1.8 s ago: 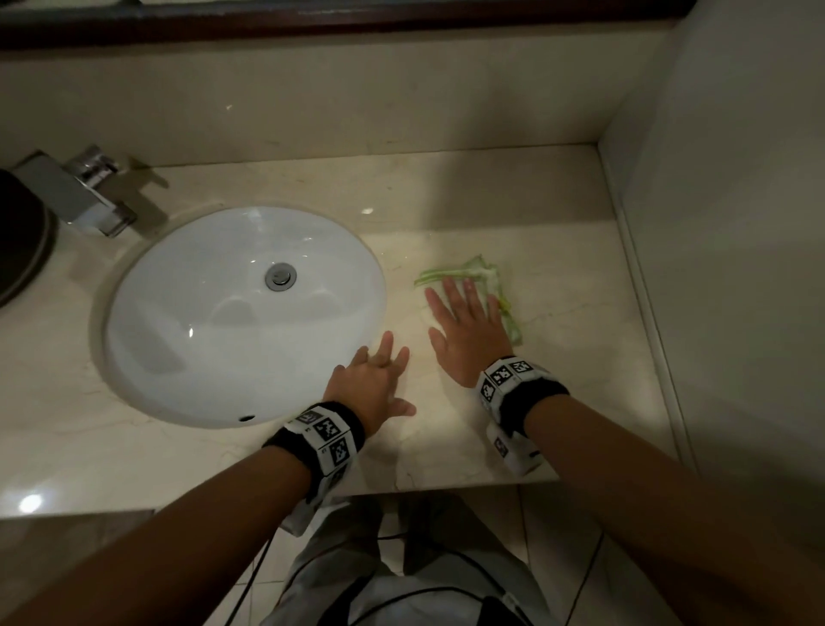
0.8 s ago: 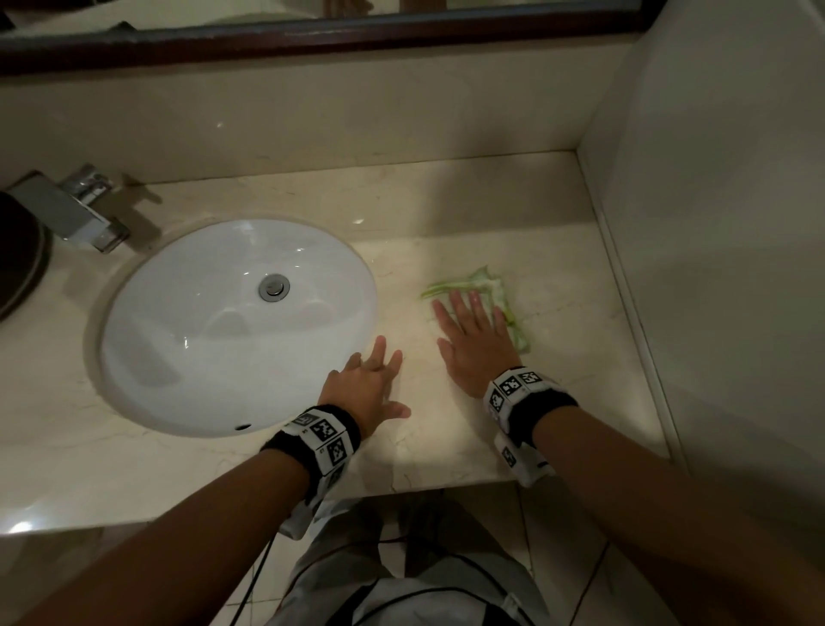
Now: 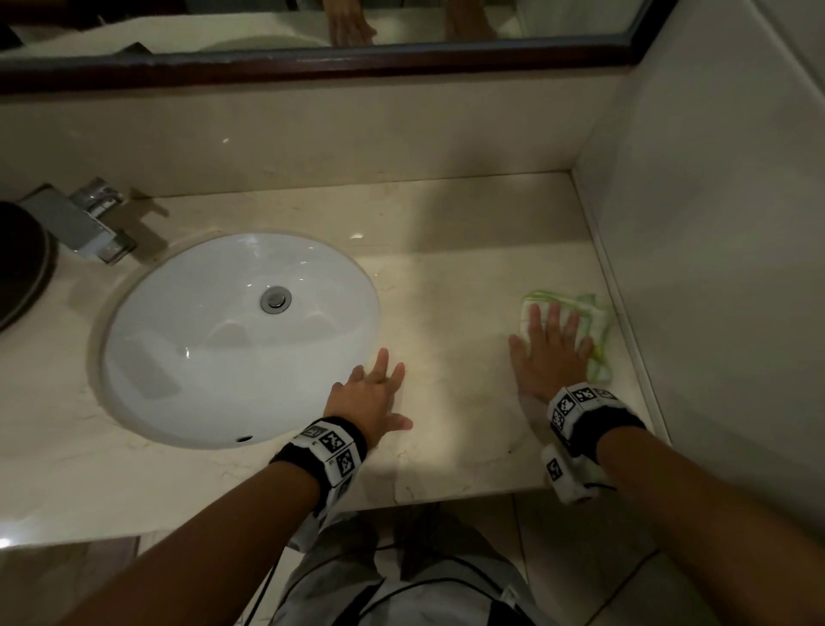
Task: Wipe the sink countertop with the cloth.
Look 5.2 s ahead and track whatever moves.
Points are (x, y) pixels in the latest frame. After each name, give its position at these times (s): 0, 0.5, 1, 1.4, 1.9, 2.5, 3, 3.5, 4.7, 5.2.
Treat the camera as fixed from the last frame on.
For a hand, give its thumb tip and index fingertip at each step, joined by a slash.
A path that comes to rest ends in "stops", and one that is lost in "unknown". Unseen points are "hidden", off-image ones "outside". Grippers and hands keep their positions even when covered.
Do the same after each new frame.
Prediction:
white cloth with green trim: (565, 330) (475, 317) (577, 303) (471, 296) (482, 291) (519, 283) (474, 285) (558, 274) (410, 258) (411, 296)
left hand: (409, 421)/(400, 362) (410, 421)/(401, 362) (411, 421)/(401, 361) (410, 421)/(401, 361) (410, 421)/(401, 361) (411, 421)/(401, 362) (411, 421)/(402, 361) (412, 420)/(402, 360) (398, 427)/(399, 383) (397, 426)/(402, 380)
right hand: (512, 338)/(533, 309) (449, 337)/(440, 306) (543, 313)/(550, 282) (437, 314)/(438, 284) (456, 304)/(449, 277) (486, 288)/(488, 262) (444, 305)/(439, 277) (521, 279)/(527, 253) (390, 287)/(376, 262) (397, 343)/(382, 317)

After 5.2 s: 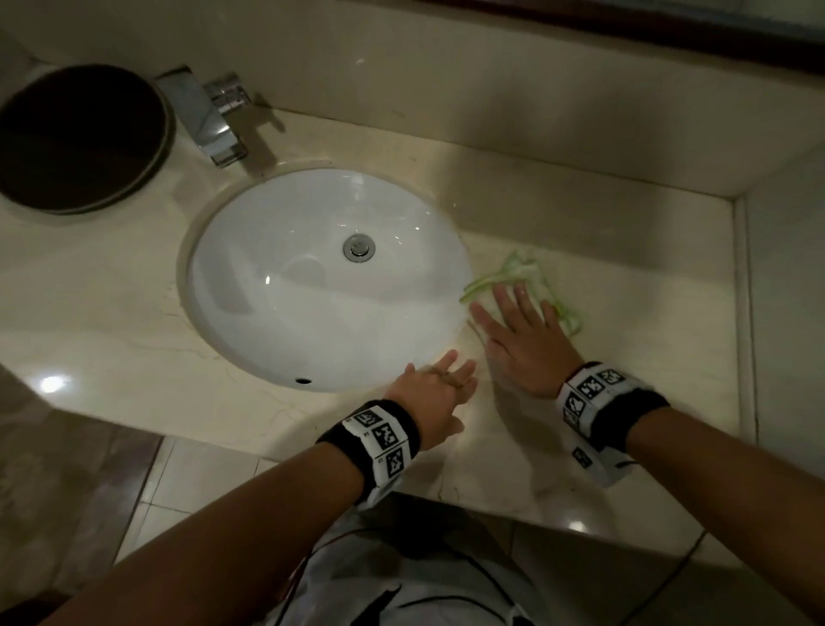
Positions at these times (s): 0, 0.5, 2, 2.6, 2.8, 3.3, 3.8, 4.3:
white cloth with green trim: (518, 293) (509, 238) (610, 310) (642, 251) (661, 292) (692, 303) (659, 258) (618, 243)
left hand: (462, 423)/(477, 377) (457, 427)/(475, 375) (543, 349)/(534, 293) (541, 353)/(532, 294) stops
right hand: (490, 339)/(475, 305) (481, 267)/(472, 235) (581, 343)/(566, 310) (607, 274)/(604, 244) (620, 313)/(621, 280) (647, 316)/(655, 282) (613, 271)/(624, 243) (582, 272)/(583, 236)

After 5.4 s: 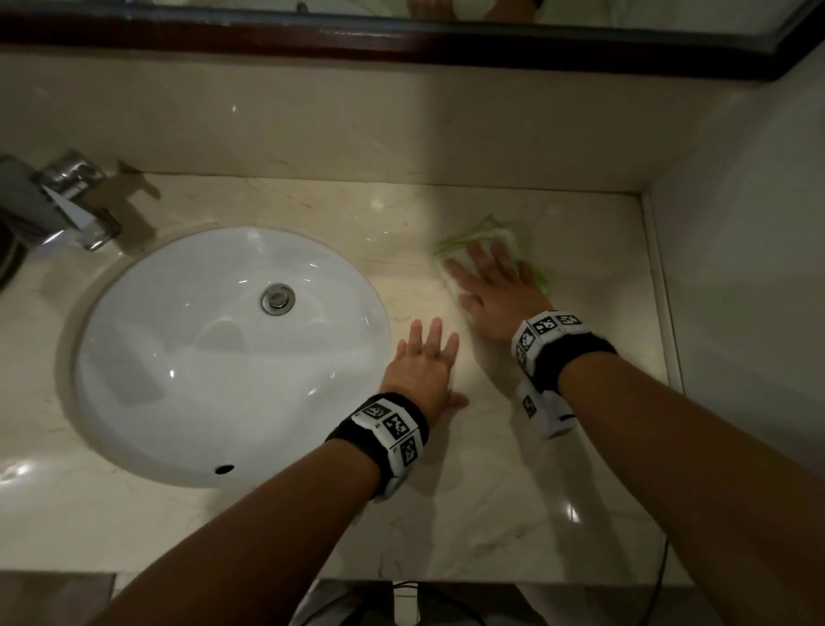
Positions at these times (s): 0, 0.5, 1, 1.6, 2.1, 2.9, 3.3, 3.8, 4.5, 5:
white cloth with green trim: (486, 257) (583, 257) (422, 252) (389, 233) (387, 215) (593, 228) (502, 221) (571, 227) (583, 327) (563, 334)
right hand: (463, 296)/(449, 261) (543, 274)/(546, 243) (407, 299)/(381, 272) (380, 281)/(351, 260) (376, 253)/(353, 233) (557, 250)/(553, 223) (473, 251)/(462, 222) (552, 260)/(540, 223) (540, 358)/(537, 310) (524, 368)/(514, 322)

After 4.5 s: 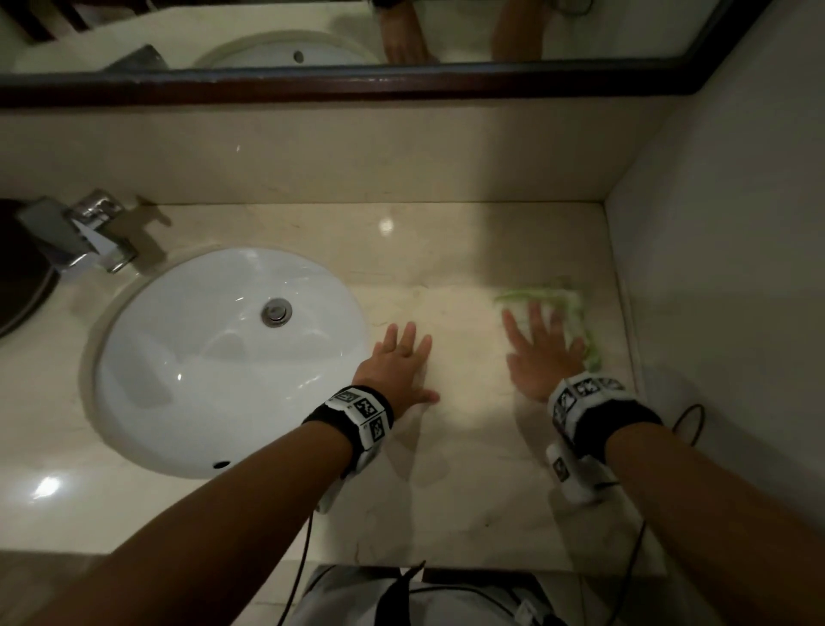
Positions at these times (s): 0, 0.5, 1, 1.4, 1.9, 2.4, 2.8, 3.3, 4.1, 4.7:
white cloth with green trim: (547, 325) (528, 332) (502, 334) (434, 354) (396, 283) (286, 224) (219, 220) (352, 240) (220, 229) (205, 229)
left hand: (438, 394)/(428, 332) (439, 394)/(427, 332) (398, 382)/(407, 352) (335, 365)/(352, 347) (224, 333)/(241, 319) (168, 323)/(189, 313) (178, 323)/(199, 316) (203, 336)/(222, 328) (137, 360)/(160, 350) (115, 364)/(138, 353)
right hand: (508, 356)/(505, 311) (493, 366)/(483, 323) (463, 363)/(459, 323) (405, 394)/(395, 346) (361, 301)/(372, 266) (258, 246)/(258, 210) (199, 251)/(185, 217) (322, 258)/(330, 228) (203, 271)/(189, 223) (205, 269)/(164, 230)

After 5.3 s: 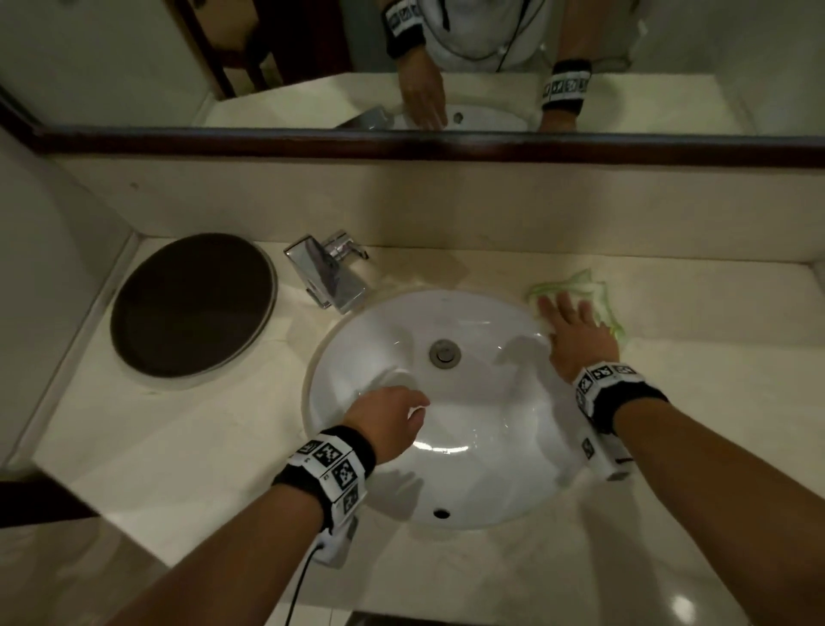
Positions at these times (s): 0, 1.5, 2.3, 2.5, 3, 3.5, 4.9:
white cloth with green trim: (575, 307) (257, 376) (294, 330) (280, 355) (259, 386) (293, 326) (266, 416)
left hand: (424, 405)/(430, 393) (189, 461)/(202, 420) (194, 504)/(205, 418) (194, 505)/(206, 416) (194, 503)/(204, 416) (195, 491)/(205, 415) (193, 473)/(203, 414)
right hand: (560, 339)/(545, 296) (256, 415)/(262, 376) (275, 356)/(288, 321) (263, 388)/(277, 349) (244, 420)/(254, 382) (273, 356)/(282, 323) (252, 467)/(262, 437)

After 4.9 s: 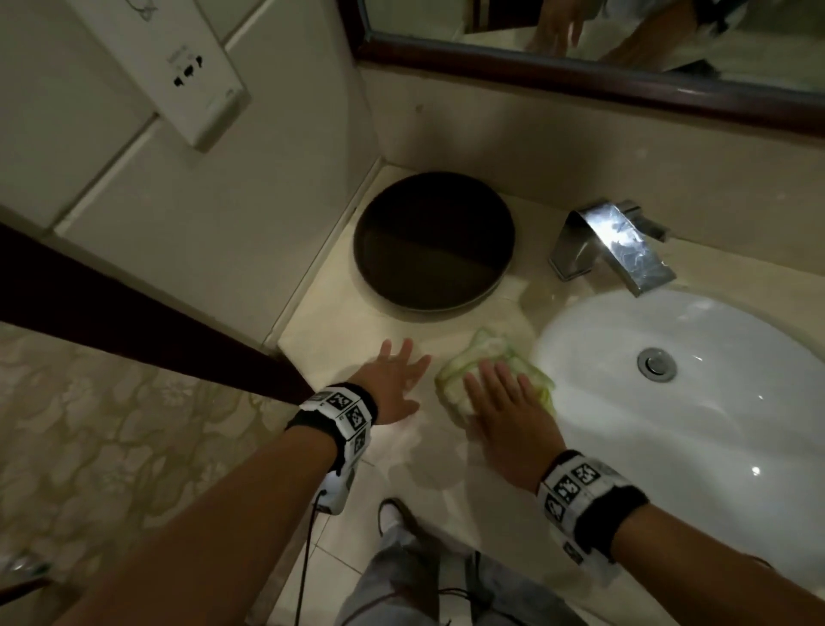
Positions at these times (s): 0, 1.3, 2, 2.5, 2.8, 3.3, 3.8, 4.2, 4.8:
white cloth with green trim: (491, 373) (335, 342) (463, 454) (493, 441) (505, 369) (440, 461) (451, 468) (556, 517) outside
left hand: (418, 404)/(429, 351) (272, 395)/(288, 391) (386, 427)/(405, 395) (392, 447)/(421, 404) (383, 439)/(421, 405) (389, 423)/(421, 391) (405, 430)/(428, 404) (482, 476)/(507, 448) (597, 596)/(623, 527)
right hand: (477, 419)/(476, 391) (314, 373)/(312, 338) (431, 491)/(441, 448) (459, 468)/(478, 425) (470, 385)/(487, 349) (391, 494)/(417, 453) (401, 467)/(428, 428) (512, 508)/(541, 468) outside

